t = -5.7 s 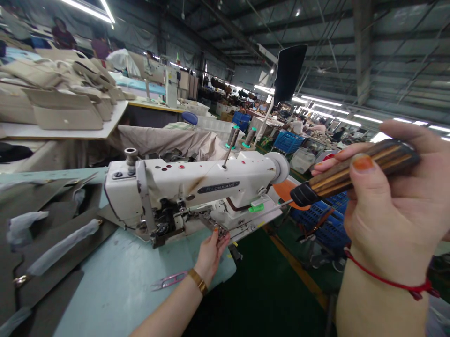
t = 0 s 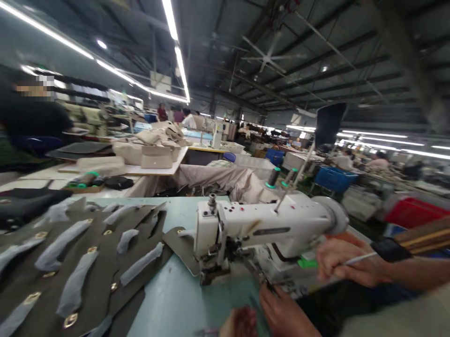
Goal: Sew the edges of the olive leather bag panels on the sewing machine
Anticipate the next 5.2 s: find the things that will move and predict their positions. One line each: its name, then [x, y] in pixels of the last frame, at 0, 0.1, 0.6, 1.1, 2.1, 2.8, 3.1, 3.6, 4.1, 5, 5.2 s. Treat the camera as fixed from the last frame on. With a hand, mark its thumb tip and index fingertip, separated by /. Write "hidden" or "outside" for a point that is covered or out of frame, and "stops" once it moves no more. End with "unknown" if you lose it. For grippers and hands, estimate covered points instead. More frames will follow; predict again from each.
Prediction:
small silver screw: hidden hidden hidden hidden [240, 328] [236, 318] [233, 316] [232, 314] [235, 310] [274, 316] [279, 317]
right hand: [220, 300]/[217, 308] [241, 310]/[236, 317] [265, 313]/[257, 305] [279, 285]/[279, 309] [263, 293]/[264, 317] [263, 292]/[262, 309] [258, 300]/[259, 304] [264, 305]/[253, 301] [268, 305]/[253, 314] outside [269, 336]/outside

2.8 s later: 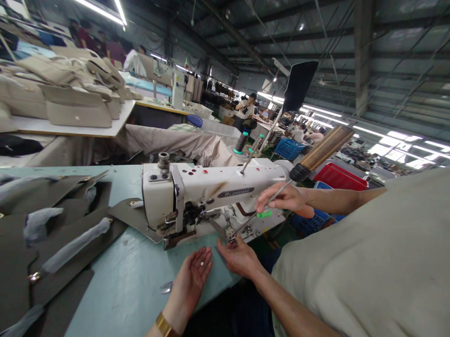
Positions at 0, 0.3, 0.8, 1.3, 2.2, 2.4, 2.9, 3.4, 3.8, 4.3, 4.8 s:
small silver screw: [202, 264] [199, 263] [199, 262] [201, 259] [235, 256] [239, 255] [238, 259] [238, 260] [236, 259] [223, 271] [214, 270]
left hand: [198, 255]/[204, 249] [195, 254]/[201, 249] [194, 255]/[201, 249] [196, 251]/[203, 245] [232, 235]/[245, 238] [239, 235]/[249, 238] [236, 238]/[247, 242] [237, 238]/[248, 241] [235, 238]/[246, 241] [221, 252]/[231, 252] [212, 252]/[223, 251]
right hand: [227, 240]/[226, 252] [222, 247]/[223, 250] [227, 250]/[218, 249] [230, 247]/[217, 256] [228, 274]/[225, 287] [230, 268]/[239, 283] [242, 264]/[239, 279] [238, 266]/[240, 276] [233, 276]/[233, 285] [232, 275]/[240, 290] [244, 281]/[240, 299]

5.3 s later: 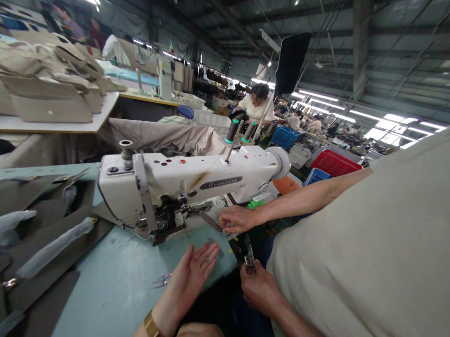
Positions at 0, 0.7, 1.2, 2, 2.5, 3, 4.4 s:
right hand: [242, 272]/[232, 284] [199, 288]/[189, 282] [202, 262]/[197, 261] [203, 266]/[198, 261] [195, 275]/[192, 276] [188, 283]/[185, 290] [201, 278]/[192, 276]

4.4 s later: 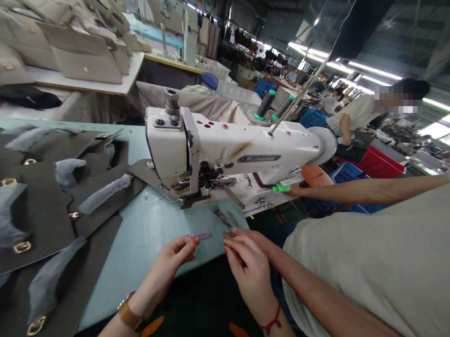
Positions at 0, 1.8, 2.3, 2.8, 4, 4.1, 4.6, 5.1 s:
left hand: [197, 241]/[197, 248] [213, 273]/[222, 257] [217, 289]/[222, 264] [152, 260]/[190, 250] [156, 273]/[158, 279] [158, 272]/[154, 251] [152, 270]/[154, 260] [148, 269]/[151, 262]
right hand: [230, 247]/[222, 243] [249, 218]/[239, 215] [303, 187]/[302, 166] [241, 226]/[229, 218] [202, 271]/[194, 273] [202, 272]/[194, 274] [196, 274]/[190, 275] [263, 196]/[256, 190]

